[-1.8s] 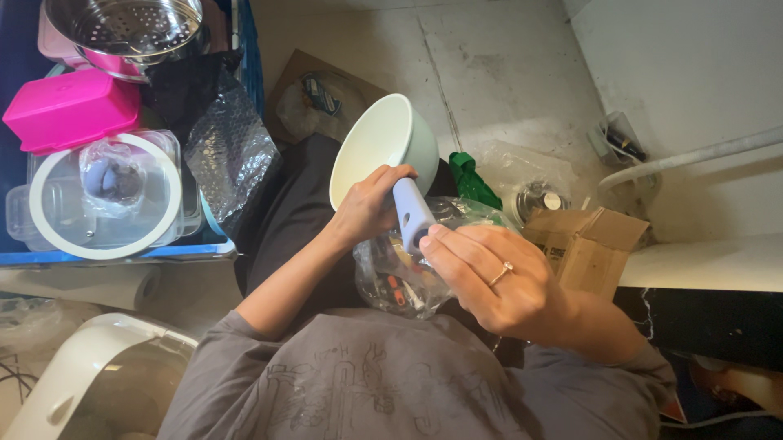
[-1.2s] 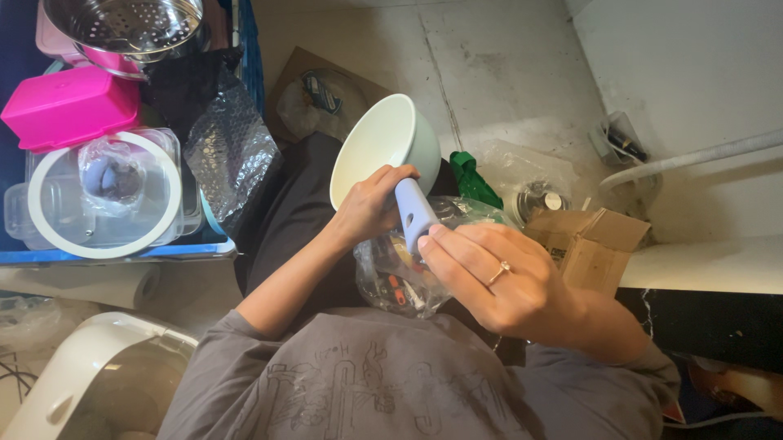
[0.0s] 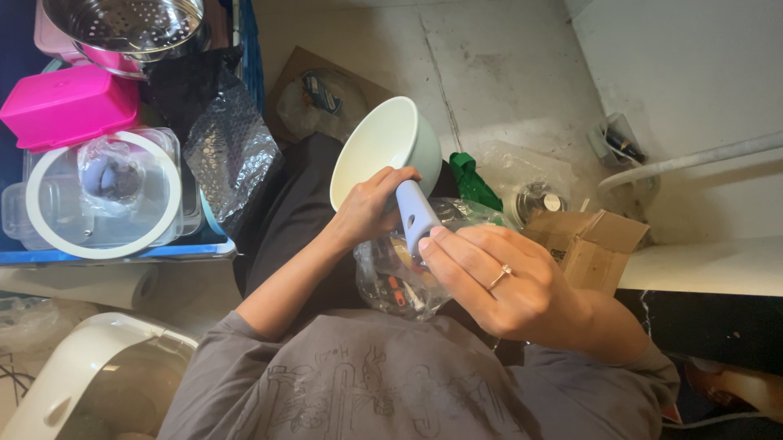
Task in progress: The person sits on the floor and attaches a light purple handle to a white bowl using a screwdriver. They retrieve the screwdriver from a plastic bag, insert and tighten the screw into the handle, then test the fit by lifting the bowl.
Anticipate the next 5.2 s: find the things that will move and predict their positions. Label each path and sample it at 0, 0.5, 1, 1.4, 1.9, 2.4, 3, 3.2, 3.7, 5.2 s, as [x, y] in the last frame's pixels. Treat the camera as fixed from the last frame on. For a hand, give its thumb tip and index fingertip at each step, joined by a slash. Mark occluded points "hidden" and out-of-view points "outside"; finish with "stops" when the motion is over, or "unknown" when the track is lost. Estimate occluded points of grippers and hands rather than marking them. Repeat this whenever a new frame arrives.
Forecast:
light purple handle: [415, 214] [415, 214] [419, 213] [442, 205] [452, 208] [456, 201] [460, 204] [461, 205] [464, 198] [477, 198]
left hand: [403, 206]/[417, 175] [403, 205]/[416, 176] [406, 205]/[419, 176] [417, 201]/[425, 172] [418, 204]/[431, 172] [423, 199]/[432, 167] [421, 201]/[433, 169] [422, 201]/[435, 168] [424, 198]/[436, 166] [432, 197]/[440, 165]
right hand: [431, 260]/[432, 237] [429, 258]/[427, 237] [444, 259]/[435, 238] [487, 242]/[478, 221] [484, 226]/[505, 229] [493, 223]/[502, 206] [498, 222]/[520, 245] [499, 217]/[525, 244] [510, 235]/[508, 218] [545, 223]/[538, 222]

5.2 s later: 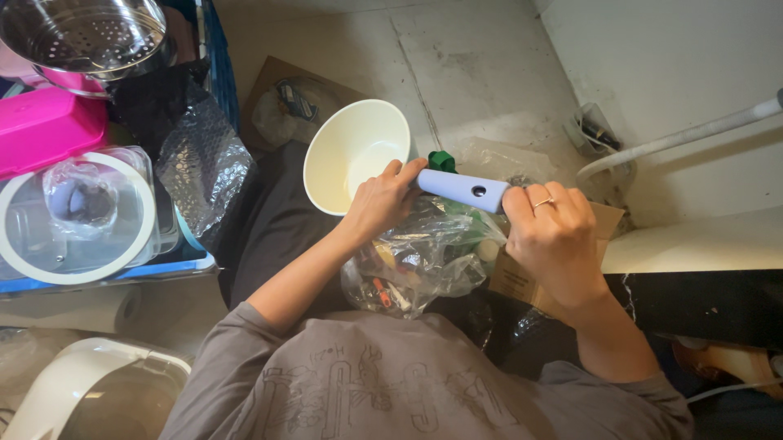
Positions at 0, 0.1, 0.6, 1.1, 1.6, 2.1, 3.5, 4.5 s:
right hand: [525, 206]/[519, 204] [514, 202]/[522, 213] [506, 197]/[525, 198] [519, 210]/[523, 202] [513, 198]/[527, 208] [521, 204]/[527, 203] [537, 215]/[529, 214] [533, 208]/[528, 201]

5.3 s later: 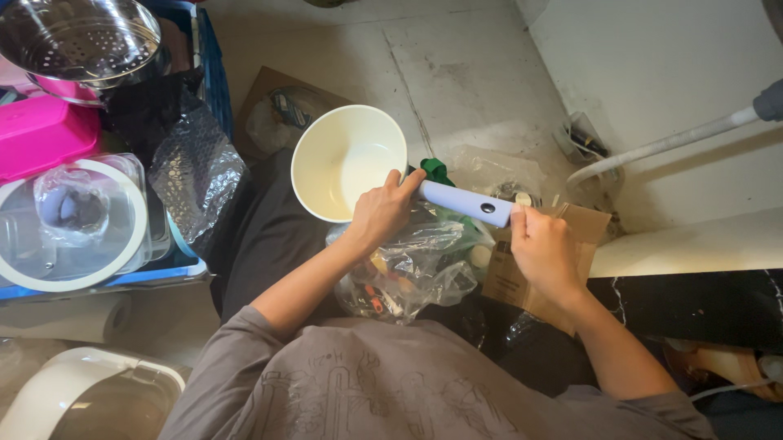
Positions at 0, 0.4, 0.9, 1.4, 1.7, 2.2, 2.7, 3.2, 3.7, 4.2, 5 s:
right hand: [513, 205]/[515, 223] [515, 214]/[517, 190] [525, 209]/[523, 204] [525, 211]/[522, 211] [516, 212]/[517, 219] [516, 208]/[523, 207] [531, 210]/[528, 207] [517, 205]/[517, 237] [524, 222]/[524, 212] [529, 215]/[522, 212] [518, 218]/[522, 208]

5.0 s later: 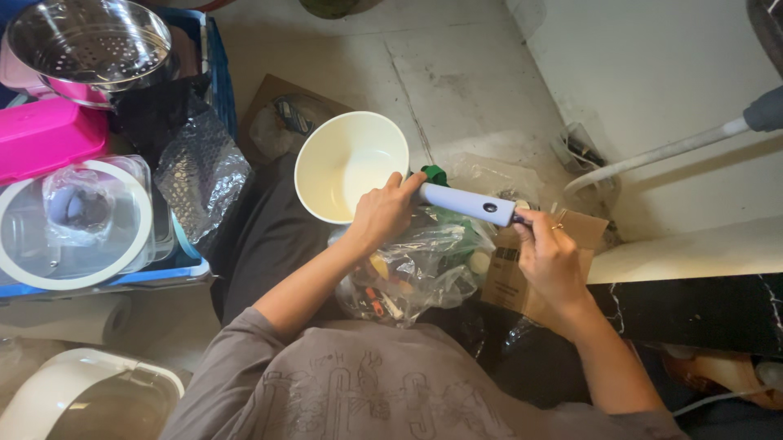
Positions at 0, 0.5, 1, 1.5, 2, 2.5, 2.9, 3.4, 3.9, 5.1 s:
white bowl-shaped pot: [351, 166] [351, 166] [351, 165] [351, 165] [352, 165] [349, 162] [338, 164] [324, 169] [326, 201] [265, 242]
light purple handle: [467, 204] [466, 205] [466, 207] [467, 205] [468, 204] [463, 210] [461, 212] [460, 203] [474, 183] [428, 180]
screwdriver: [522, 220] [522, 221] [521, 222] [521, 223] hidden hidden hidden hidden [528, 198] hidden
left hand: [404, 206]/[423, 174] [405, 205]/[422, 176] [405, 205]/[423, 177] [406, 204]/[423, 176] [410, 203]/[424, 175] [412, 213]/[407, 155] [405, 211]/[403, 160] [406, 205]/[410, 176] [418, 207]/[415, 173] [377, 211]/[384, 198]
right hand: [516, 223]/[520, 213] [525, 221]/[520, 214] [516, 214]/[516, 233] [527, 228]/[522, 215] [530, 220]/[524, 217] [516, 232]/[523, 234] [514, 230]/[512, 237] [516, 212]/[516, 210] [537, 172]/[525, 183] [489, 157]/[483, 161]

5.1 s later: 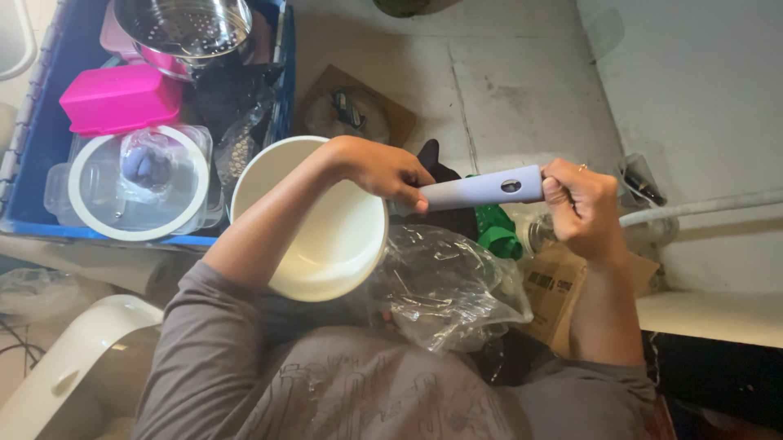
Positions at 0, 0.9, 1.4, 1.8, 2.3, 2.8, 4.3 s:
white bowl-shaped pot: [313, 222] [337, 204] [333, 220] [330, 251] [342, 259] [346, 266] [355, 255]
light purple handle: [481, 189] [474, 181] [455, 177] [454, 204] [465, 211] [464, 209] [429, 162]
left hand: [425, 211]/[432, 201] [390, 152]/[386, 104] [312, 163]/[320, 151] [382, 180]/[374, 171] [384, 220]/[396, 217] [378, 222]/[396, 219] [381, 214]/[391, 206]
right hand: [549, 177]/[542, 179] [536, 167]/[525, 181] [503, 146]/[507, 167] [506, 174]/[503, 188] [521, 179]/[511, 186] [529, 183]/[513, 183] [494, 101]/[479, 107]

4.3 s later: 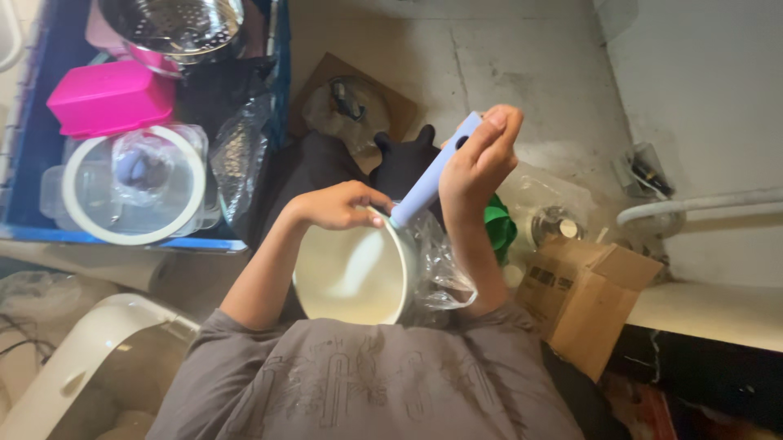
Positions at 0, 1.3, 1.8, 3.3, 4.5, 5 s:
light purple handle: [431, 177] [416, 156] [426, 152] [383, 182] [428, 146] [429, 144]
left hand: [381, 224]/[391, 214] [385, 214]/[391, 193] [384, 215]/[386, 209] [359, 236]/[380, 217] [413, 176]/[422, 180] [400, 192]/[408, 195]
right hand: [502, 114]/[485, 119] [474, 57]/[462, 76] [491, 66]/[463, 77] [433, 117]/[411, 131] [472, 67]/[457, 84] [511, 35]/[489, 42]

